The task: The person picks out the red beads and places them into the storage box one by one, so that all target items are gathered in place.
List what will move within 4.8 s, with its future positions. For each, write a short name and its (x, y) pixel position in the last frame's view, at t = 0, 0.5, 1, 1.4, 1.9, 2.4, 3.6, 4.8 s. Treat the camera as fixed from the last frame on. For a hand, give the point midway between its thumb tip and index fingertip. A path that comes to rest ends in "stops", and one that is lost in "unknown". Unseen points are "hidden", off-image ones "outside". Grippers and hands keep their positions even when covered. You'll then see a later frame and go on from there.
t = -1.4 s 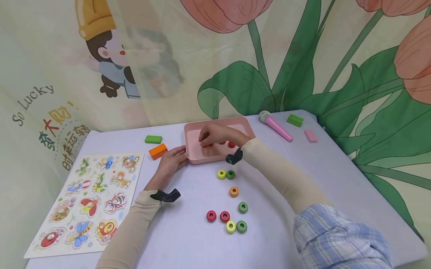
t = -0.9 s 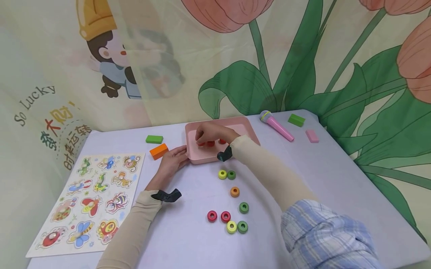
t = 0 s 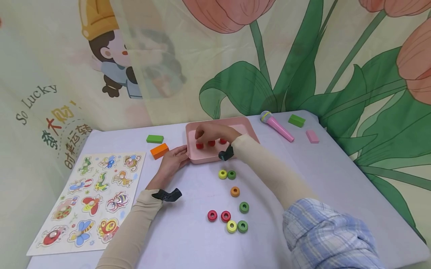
red ring bead: (212, 216) (212, 216) (212, 216) (213, 216) (214, 190) (229, 152) hidden (240, 134)
right hand: (194, 142) (200, 156) (207, 213) (209, 224) (211, 196) (226, 155) (235, 135) (225, 176)

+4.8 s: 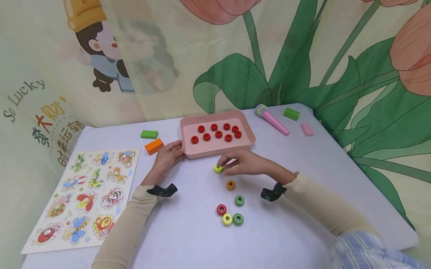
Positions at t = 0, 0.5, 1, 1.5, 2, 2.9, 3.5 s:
red ring bead: (221, 209) (221, 209) (219, 208) (216, 210) (213, 175) (215, 139) hidden
right hand: (220, 171) (221, 207) (217, 211) (212, 215) (211, 176) (212, 138) unknown

